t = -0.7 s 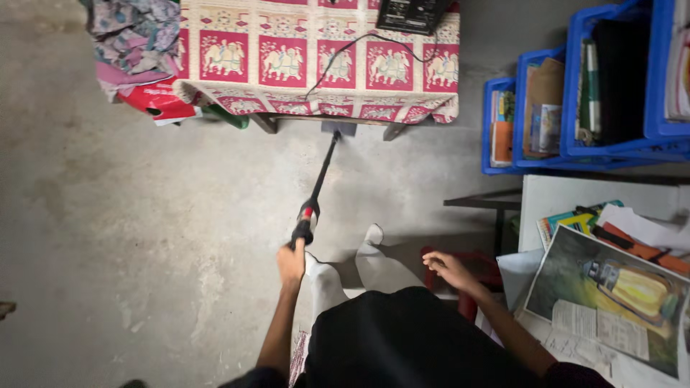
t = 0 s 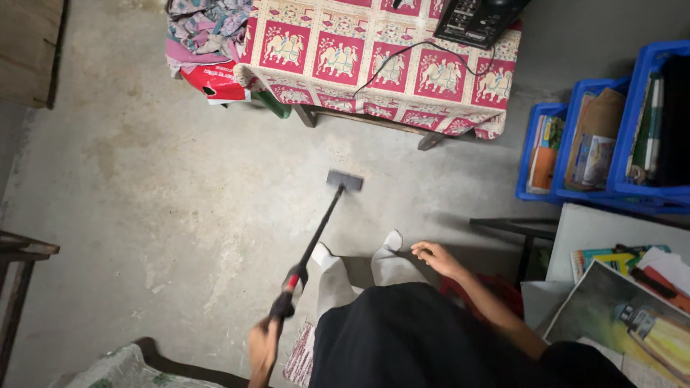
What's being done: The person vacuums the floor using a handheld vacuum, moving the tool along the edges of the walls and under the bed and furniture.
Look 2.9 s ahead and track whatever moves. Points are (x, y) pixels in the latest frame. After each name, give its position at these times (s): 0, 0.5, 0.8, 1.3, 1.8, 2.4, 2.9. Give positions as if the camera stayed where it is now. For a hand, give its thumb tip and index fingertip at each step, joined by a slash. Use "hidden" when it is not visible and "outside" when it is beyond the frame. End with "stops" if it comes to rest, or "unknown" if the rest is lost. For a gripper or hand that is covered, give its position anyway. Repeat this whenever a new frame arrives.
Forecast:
black cordless stick vacuum: (307, 257) (301, 177) (277, 223) (255, 265) (283, 193) (272, 235) (248, 328)
left hand: (276, 317)/(276, 319) (285, 209)/(283, 220) (249, 270)/(249, 275) (217, 328)/(218, 331) (257, 231)/(257, 238) (238, 281)/(237, 289) outside
right hand: (416, 251)/(409, 248) (404, 284)/(400, 278) (379, 273)/(376, 268) (372, 277)/(369, 271) (381, 307)/(379, 300) (389, 325)/(385, 318) (395, 338)/(390, 331)

